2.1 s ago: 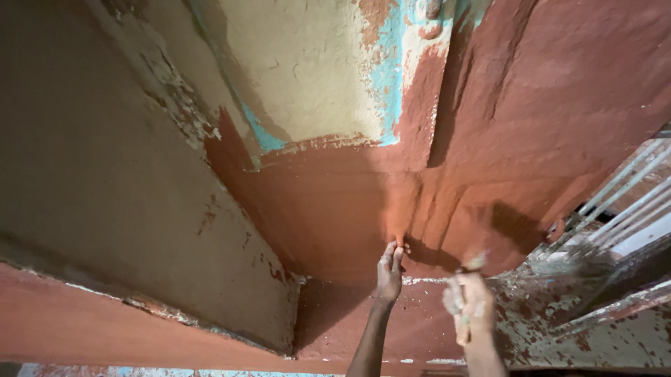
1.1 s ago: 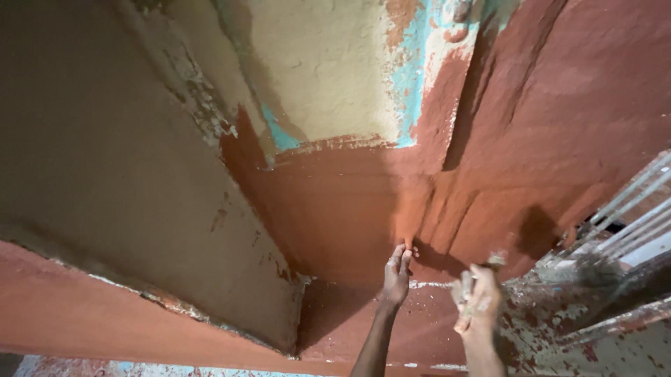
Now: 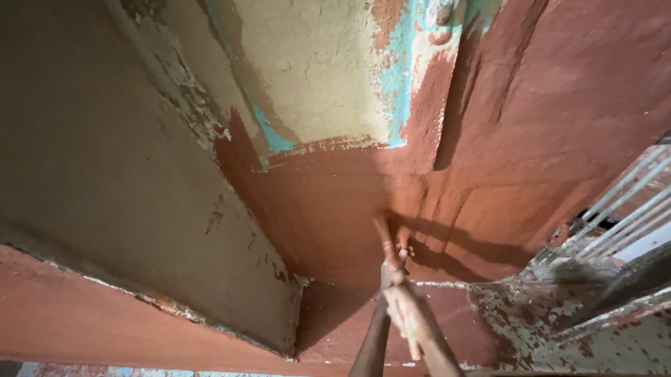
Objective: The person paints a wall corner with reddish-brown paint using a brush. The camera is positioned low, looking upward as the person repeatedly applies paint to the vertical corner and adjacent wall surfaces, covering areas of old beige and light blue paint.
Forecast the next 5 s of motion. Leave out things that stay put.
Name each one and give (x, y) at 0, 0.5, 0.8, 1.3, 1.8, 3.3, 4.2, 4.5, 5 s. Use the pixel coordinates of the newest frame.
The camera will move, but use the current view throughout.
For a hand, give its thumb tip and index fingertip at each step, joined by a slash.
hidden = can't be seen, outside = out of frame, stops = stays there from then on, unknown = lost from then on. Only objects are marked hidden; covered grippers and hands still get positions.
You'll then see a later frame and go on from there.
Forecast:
wooden-handled paintbrush: (397, 276) (480, 276) (405, 278) (466, 275) (395, 279) (474, 276) (458, 268) (383, 287) (475, 265)
left hand: (388, 248)/(389, 227) (406, 248)/(409, 241) (406, 242)/(402, 228) (405, 246)/(405, 238) (386, 238)/(393, 227) (406, 248)/(406, 239) (407, 247)/(409, 239) (379, 259)/(386, 233) (408, 244)/(412, 239)
right hand: (389, 288)/(396, 292) (465, 280)/(468, 286) (400, 287)/(402, 300) (453, 286)/(454, 282) (386, 290)/(395, 307) (455, 283)/(458, 292) (437, 280)/(438, 284) (382, 299)/(381, 300) (455, 270)/(458, 281)

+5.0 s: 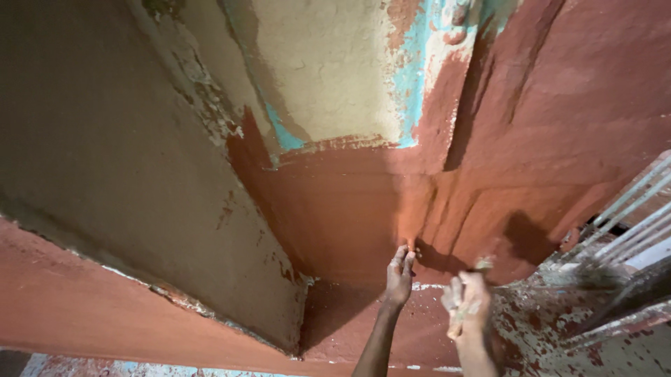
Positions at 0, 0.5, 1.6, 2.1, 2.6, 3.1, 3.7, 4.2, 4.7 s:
wooden-handled paintbrush: (481, 268) (421, 270) (477, 272) (390, 290) (475, 278) (407, 284) (483, 279) (405, 288) (486, 288)
right hand: (460, 273)/(464, 284) (413, 285)/(417, 298) (463, 281)/(462, 284) (402, 290)/(406, 299) (461, 286)/(461, 300) (402, 298)/(400, 303) (467, 287)/(465, 295) (400, 298)/(402, 309) (471, 295)/(475, 292)

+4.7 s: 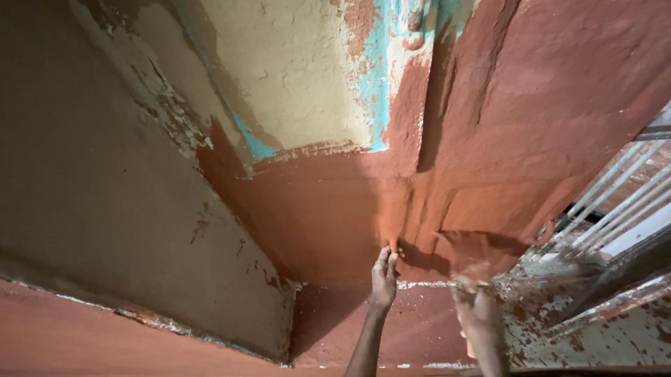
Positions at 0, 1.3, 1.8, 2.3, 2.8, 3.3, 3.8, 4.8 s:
wooden-handled paintbrush: (469, 284) (402, 286) (459, 275) (382, 283) (453, 273) (387, 281) (449, 272) (466, 276)
left hand: (396, 249)/(393, 240) (396, 251)/(396, 239) (397, 248)/(396, 239) (380, 250)/(390, 237) (396, 251)/(397, 243) (386, 261)/(382, 234) (396, 247)/(392, 237) (396, 246)/(394, 236)
right hand: (455, 291)/(458, 288) (396, 295)/(396, 282) (447, 283)/(450, 300) (383, 296)/(391, 314) (443, 284)/(444, 296) (381, 293)/(383, 304) (437, 282)/(437, 293) (451, 280)/(450, 292)

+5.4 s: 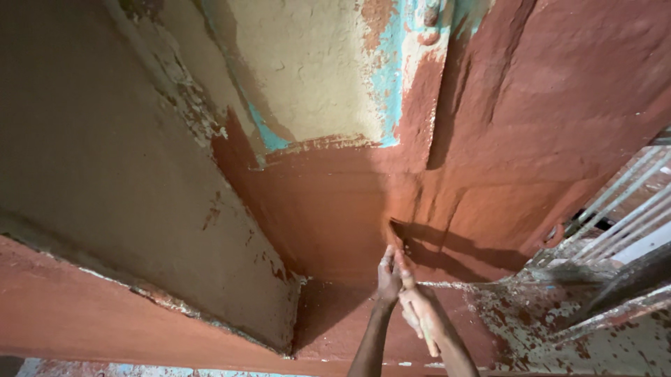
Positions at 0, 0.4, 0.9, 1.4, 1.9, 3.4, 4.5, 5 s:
wooden-handled paintbrush: (408, 281) (467, 274) (397, 279) (454, 265) (425, 267) (426, 259) (398, 274) (487, 271)
right hand: (407, 292)/(411, 307) (451, 281)/(449, 296) (393, 290)/(398, 303) (441, 274)/(440, 285) (417, 276)/(416, 287) (414, 266)/(415, 284) (394, 285)/(396, 297) (471, 277)/(469, 275)

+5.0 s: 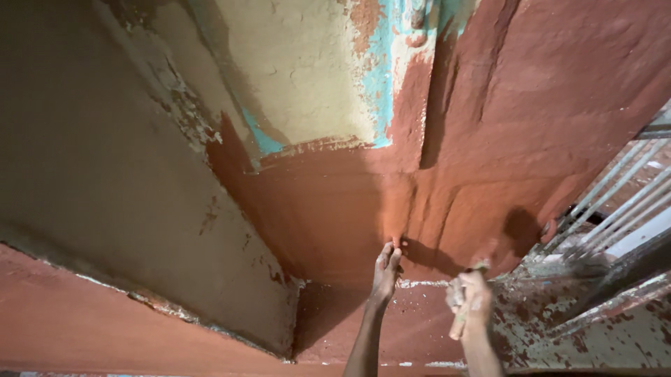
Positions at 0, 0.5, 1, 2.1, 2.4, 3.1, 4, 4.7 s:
wooden-handled paintbrush: (479, 269) (391, 278) (447, 273) (417, 279) (376, 290) (399, 278) (434, 273) (485, 278)
left hand: (400, 245)/(405, 244) (390, 247)/(391, 234) (400, 245)/(406, 244) (401, 246)/(405, 240) (400, 248)/(400, 238) (401, 248)/(401, 237) (403, 252)/(402, 240) (399, 248)/(404, 242)
right hand: (464, 276)/(462, 274) (387, 292)/(391, 302) (433, 283)/(433, 292) (399, 285)/(402, 276) (372, 297)/(372, 305) (394, 285)/(385, 287) (425, 277)/(419, 273) (465, 283)/(467, 288)

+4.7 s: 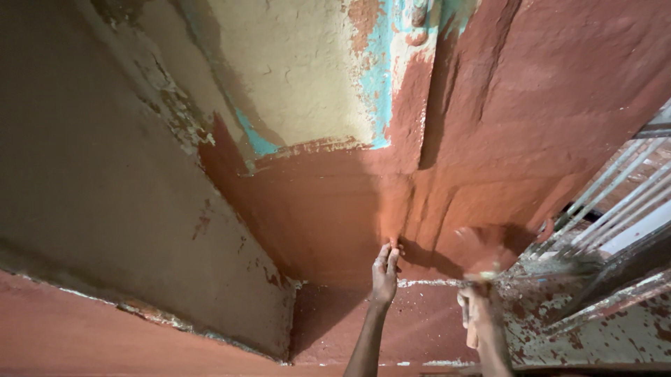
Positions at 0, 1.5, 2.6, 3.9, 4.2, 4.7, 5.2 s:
wooden-handled paintbrush: (481, 276) (385, 284) (388, 272) (417, 257) (490, 262) (373, 283) (477, 262)
left hand: (396, 248)/(400, 242) (386, 247)/(376, 232) (390, 292)/(386, 243) (396, 246)/(399, 238) (397, 246)/(402, 241) (395, 258)/(390, 242) (398, 247)/(401, 241)
right hand: (461, 282)/(463, 286) (379, 295)/(381, 303) (381, 285)/(374, 286) (413, 268)/(409, 275) (474, 271)/(470, 274) (377, 291)/(373, 275) (462, 266)/(454, 268)

